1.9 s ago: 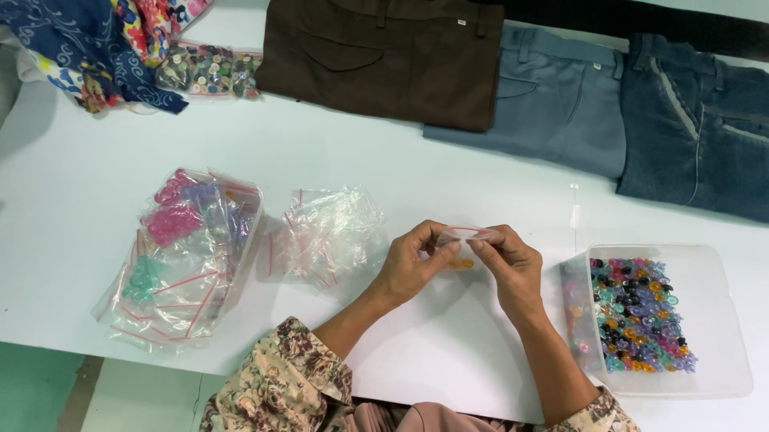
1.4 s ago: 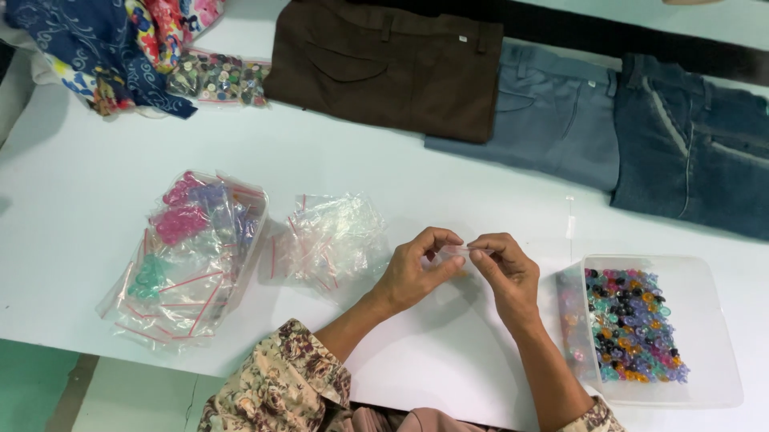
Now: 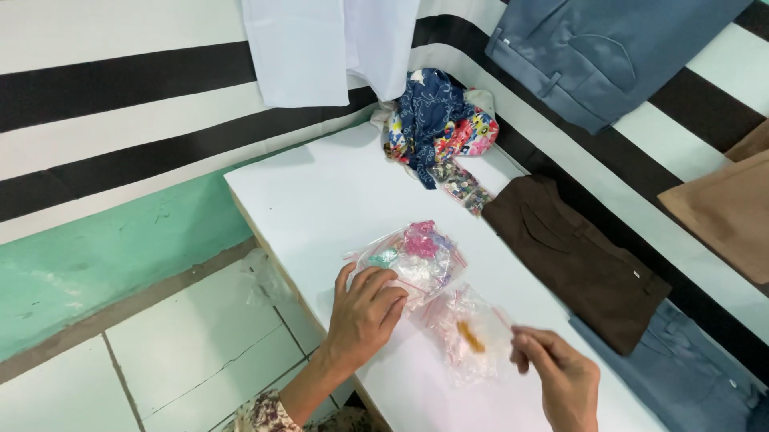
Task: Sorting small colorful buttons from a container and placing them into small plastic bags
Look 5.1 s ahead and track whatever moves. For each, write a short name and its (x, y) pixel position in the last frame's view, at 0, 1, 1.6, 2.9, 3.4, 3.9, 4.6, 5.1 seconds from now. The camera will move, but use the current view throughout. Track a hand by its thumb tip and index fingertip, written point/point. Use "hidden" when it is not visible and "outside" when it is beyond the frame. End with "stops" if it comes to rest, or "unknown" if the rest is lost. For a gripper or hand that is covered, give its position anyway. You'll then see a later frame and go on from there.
zip bag of orange buttons: (478, 335) (391, 248) stops
purple button: hidden hidden hidden hidden hidden outside outside (532, 430)
left hand: (402, 298)/(400, 298) (414, 307)/(410, 287) outside outside outside outside outside outside
right hand: (522, 338)/(515, 333) (440, 308)/(433, 291) outside outside outside outside outside outside

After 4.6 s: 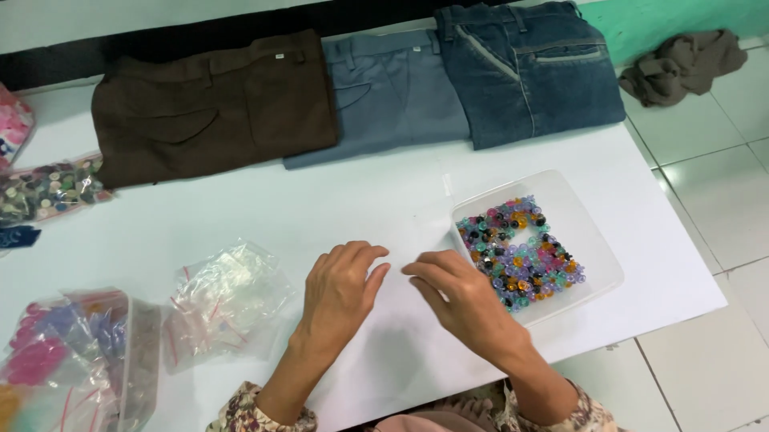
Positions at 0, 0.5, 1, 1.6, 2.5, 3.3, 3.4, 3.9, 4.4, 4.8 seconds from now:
purple button: (367, 271) (339, 281) stops
purple button: (383, 266) (354, 273) stops
purple button: hidden hidden hidden hidden hidden hidden hidden hidden (355, 302) (356, 322)
purple button: hidden hidden hidden hidden hidden hidden hidden hidden (430, 287) (364, 314)
left hand: (387, 267)/(384, 254) (488, 250)/(489, 256) (483, 240)/(486, 245) (357, 304)/(352, 294) (372, 292)/(375, 283) (483, 230)/(484, 243) (484, 229)/(484, 242) (501, 224)/(498, 226) (352, 310)/(348, 304) (351, 327)/(342, 327)
right hand: (413, 279)/(406, 270) (514, 280)/(512, 269) (509, 268)/(506, 254) (376, 296)/(371, 287) (407, 310)/(396, 297) (515, 269)/(509, 255) (518, 264)/(513, 248) (515, 244)/(516, 235) (432, 298)/(429, 281) (364, 319)/(360, 307)

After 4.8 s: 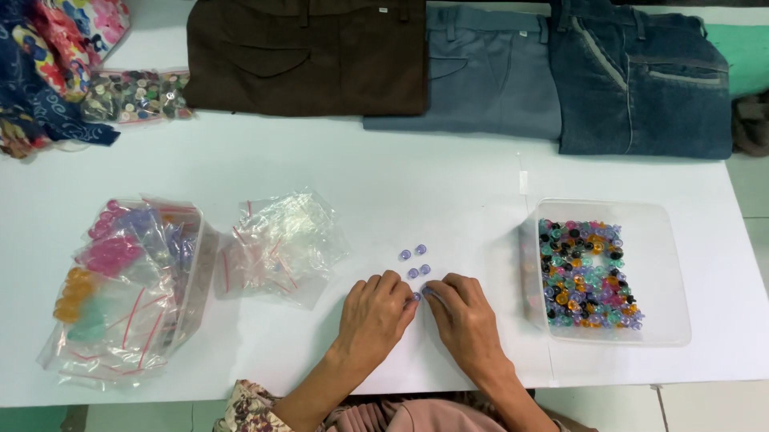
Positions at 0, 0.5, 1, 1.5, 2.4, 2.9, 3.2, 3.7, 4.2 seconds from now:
purple button: hidden hidden hidden hidden (579, 260) (420, 312) (422, 313) (425, 306) (425, 306)
purple button: hidden hidden hidden hidden hidden (465, 311) (438, 309) stops
left hand: (412, 300)/(404, 297) (478, 290)/(475, 280) (568, 262)/(566, 270) (580, 260)/(570, 266) (579, 261)/(574, 250) (417, 316)/(412, 306) (420, 315)/(411, 308) (443, 312)/(440, 297) (556, 284)/(557, 292)
right hand: (431, 296)/(430, 283) (503, 310)/(507, 287) (606, 292)/(592, 263) (607, 264)/(604, 251) (627, 239)/(637, 237) (465, 315)/(468, 302) (439, 312)/(440, 301) (466, 336)/(465, 324) (589, 308)/(582, 288)

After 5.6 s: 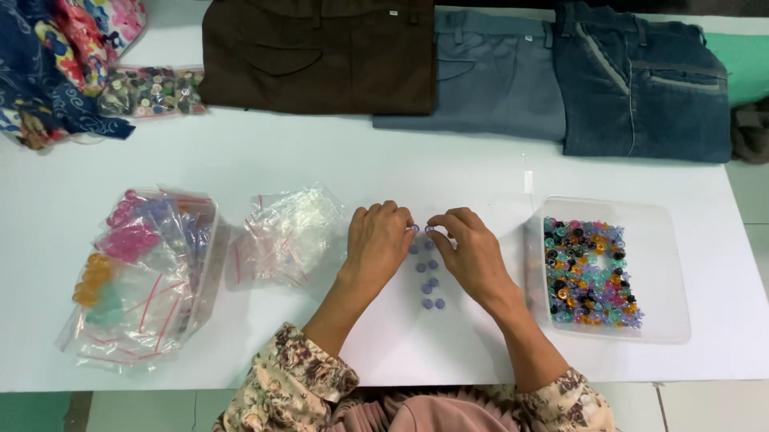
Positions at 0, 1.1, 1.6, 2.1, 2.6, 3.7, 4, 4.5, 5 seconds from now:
left hand: (409, 232)/(406, 227) (582, 243)/(581, 247) (583, 232)/(579, 241) (577, 238)/(576, 245) (589, 235)/(580, 243) (408, 222)/(405, 223) (383, 225)/(381, 222) (264, 296)/(268, 281) (295, 315)/(255, 288)
right hand: (435, 233)/(431, 223) (625, 238)/(619, 224) (613, 258)/(597, 254) (621, 269)/(606, 269) (612, 251)/(600, 241) (432, 228)/(423, 216) (404, 227)/(394, 214) (308, 260)/(300, 249) (302, 314)/(290, 293)

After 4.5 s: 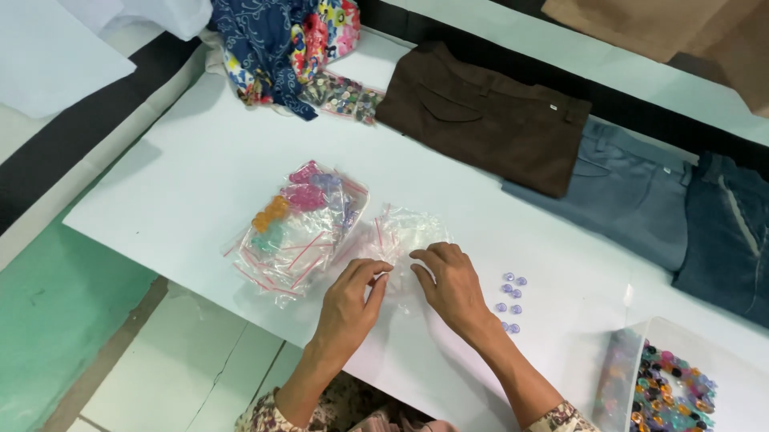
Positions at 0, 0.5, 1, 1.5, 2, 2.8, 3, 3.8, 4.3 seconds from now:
small clear zip bag: hidden hidden hidden (402, 273) (468, 271) (531, 260) (524, 266) (516, 257) (512, 256)
left hand: (383, 278)/(389, 267) (388, 307)/(372, 269) (372, 301)/(371, 278) (399, 321)/(370, 274) (430, 300)/(405, 250) (540, 262)/(516, 260) (527, 262)/(515, 262) (528, 280)/(526, 247) (526, 280)/(522, 239)
right hand: (416, 267)/(412, 254) (395, 309)/(390, 287) (419, 273)/(412, 247) (410, 272)/(409, 266) (486, 277)/(489, 276) (534, 284)/(545, 265) (523, 279)/(529, 271) (567, 288)/(565, 274) (518, 286)/(517, 283)

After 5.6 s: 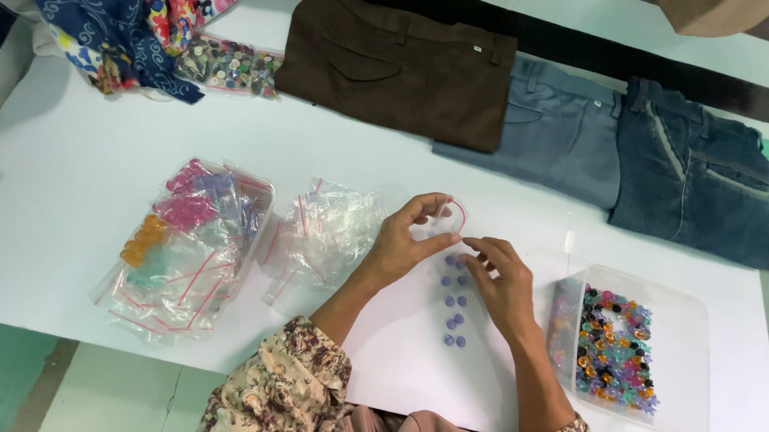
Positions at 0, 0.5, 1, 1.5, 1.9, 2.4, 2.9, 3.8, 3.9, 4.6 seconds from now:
small clear zip bag: (443, 218) (445, 230) (452, 240) (451, 236) (444, 222) (457, 241) stops
purple button: (461, 280) (461, 280) (461, 280) (461, 280) (473, 268) (490, 251) hidden hidden hidden hidden
purple button: (461, 300) (461, 300) (461, 300) (461, 300) (461, 300) (461, 300) (461, 300) (485, 275) (498, 269) hidden
purple button: (451, 259) (467, 252) hidden hidden hidden hidden hidden hidden hidden hidden
purple button: (460, 264) (492, 275) (479, 246) hidden hidden hidden hidden hidden hidden hidden
left hand: (458, 242)/(449, 200) (456, 247)/(454, 206) (461, 258)/(465, 215) (461, 254)/(463, 211) (457, 242)/(448, 200) (463, 255)/(467, 217) (468, 264)/(474, 224) stops
right hand: (463, 256)/(466, 241) (466, 256)/(467, 245) (485, 252)/(487, 235) (490, 248)/(491, 233) (446, 287)/(443, 276) (490, 255)/(493, 240) (485, 256)/(489, 239) (482, 283)/(483, 267) (494, 277)/(497, 261) (494, 265)/(496, 247)

